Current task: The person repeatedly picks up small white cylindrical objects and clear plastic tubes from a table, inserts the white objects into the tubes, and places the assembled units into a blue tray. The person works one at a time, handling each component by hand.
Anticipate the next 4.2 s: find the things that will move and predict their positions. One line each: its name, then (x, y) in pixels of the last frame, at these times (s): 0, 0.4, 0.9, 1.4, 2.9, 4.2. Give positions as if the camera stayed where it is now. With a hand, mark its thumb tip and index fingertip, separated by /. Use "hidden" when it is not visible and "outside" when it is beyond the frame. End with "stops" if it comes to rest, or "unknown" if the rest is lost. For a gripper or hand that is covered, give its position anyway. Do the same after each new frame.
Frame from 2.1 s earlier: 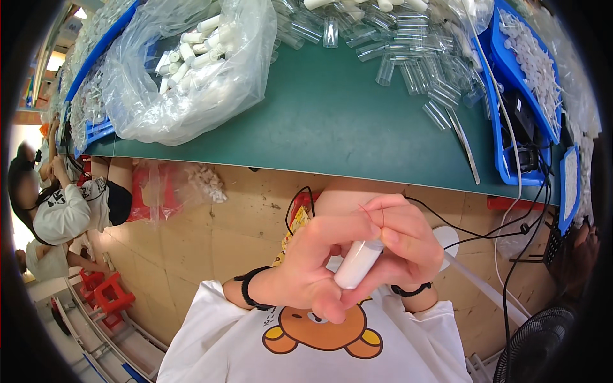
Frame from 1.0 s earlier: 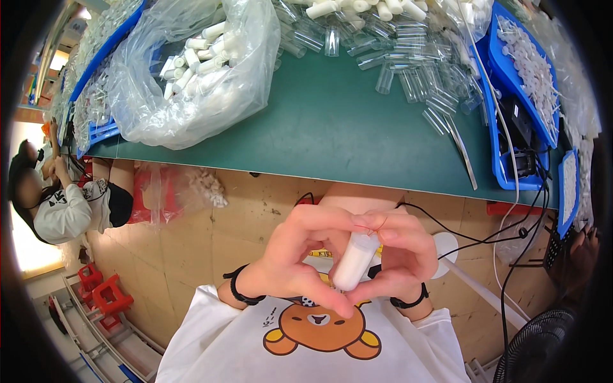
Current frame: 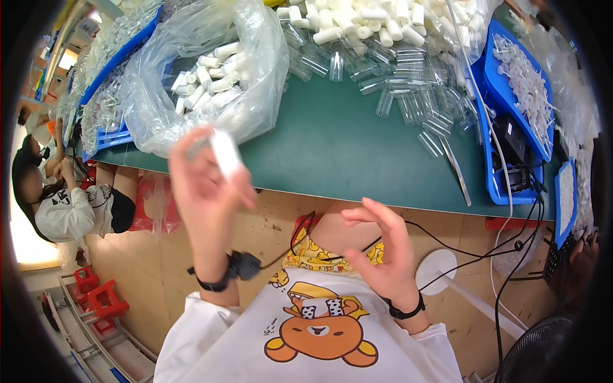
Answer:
white cylinder: hidden hidden hidden hidden (364, 115) (368, 153)
left hand: (245, 165)/(211, 127) (223, 125)/(214, 93) (377, 159)/(376, 155) (369, 145)/(376, 133) (364, 123)/(363, 104) (371, 166)/(369, 137)
right hand: (341, 253)/(361, 201) (424, 181)/(431, 165) (368, 80)/(358, 76) (346, 34)/(340, 27) (510, 60)/(509, 51) (395, 179)/(384, 125)

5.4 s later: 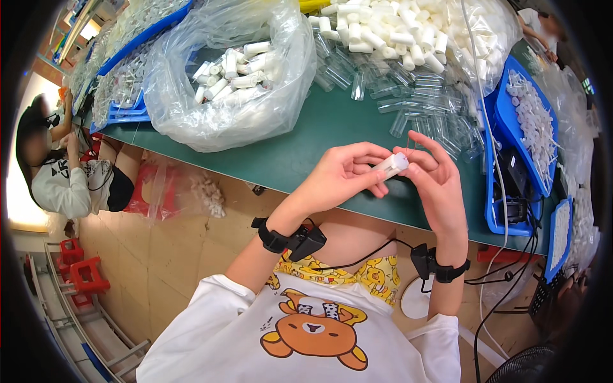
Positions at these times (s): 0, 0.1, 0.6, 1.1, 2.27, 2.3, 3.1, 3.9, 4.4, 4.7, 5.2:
white cylinder: (387, 169) (386, 172) (378, 169) (382, 168) (454, 228) (453, 229) (439, 239) (413, 237) (410, 234) (397, 242) (390, 250)
translucent cap insert with stem and red wires: (399, 162) (395, 164) (393, 165) (396, 167) (469, 233) (469, 233) (449, 236) (425, 231) (419, 227) (409, 231) (402, 240)
clear plastic tube: (442, 162) (442, 162) (442, 162) (442, 162) (422, 224) (422, 225) (408, 245) (409, 242) (408, 238) (398, 245) (393, 252)
left hand: (384, 172)/(391, 157) (382, 170)/(390, 157) (385, 171)/(383, 165) (386, 170)/(385, 164) (428, 235)/(428, 215) (428, 238)/(427, 218) (414, 259)/(418, 245) (417, 253)/(424, 239) (413, 247)/(415, 241) (408, 222)/(406, 251) (407, 228)/(395, 262)
right hand: (408, 167)/(409, 135) (402, 170)/(405, 140) (400, 170)/(406, 141) (397, 177)/(409, 141) (446, 230)/(457, 221) (441, 229)/(453, 220) (422, 245)/(421, 235) (437, 232)/(395, 202) (433, 236)/(391, 208) (431, 227)/(373, 204) (397, 240)/(363, 218)

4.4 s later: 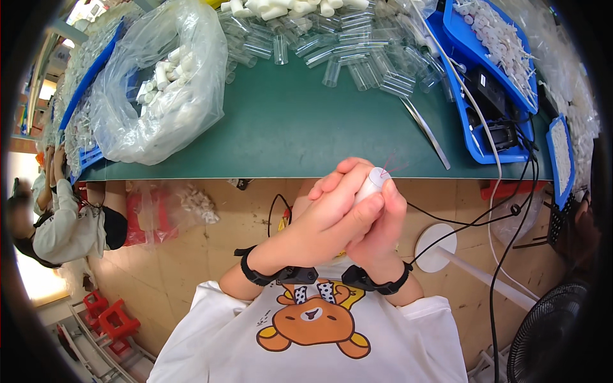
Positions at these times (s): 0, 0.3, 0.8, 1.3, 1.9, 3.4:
white cylinder: (370, 188) (352, 200) (348, 211) (346, 227) (350, 214) (337, 213)
translucent cap insert with stem and red wires: (379, 177) (363, 184) (359, 198) (352, 220) (360, 199) (340, 192)
clear plastic tube: (366, 193) (349, 204) (347, 214) (346, 229) (350, 218) (339, 218)
left hand: (377, 202)/(382, 194) (355, 174)/(364, 209) (355, 181)/(353, 224) (353, 200)/(363, 229) (355, 184)/(370, 210) (313, 160)/(361, 206)
right hand: (398, 185)/(339, 164) (389, 174)/(318, 165) (355, 199)/(315, 183) (357, 205)/(318, 189) (391, 173)/(324, 171) (327, 255)/(393, 187)

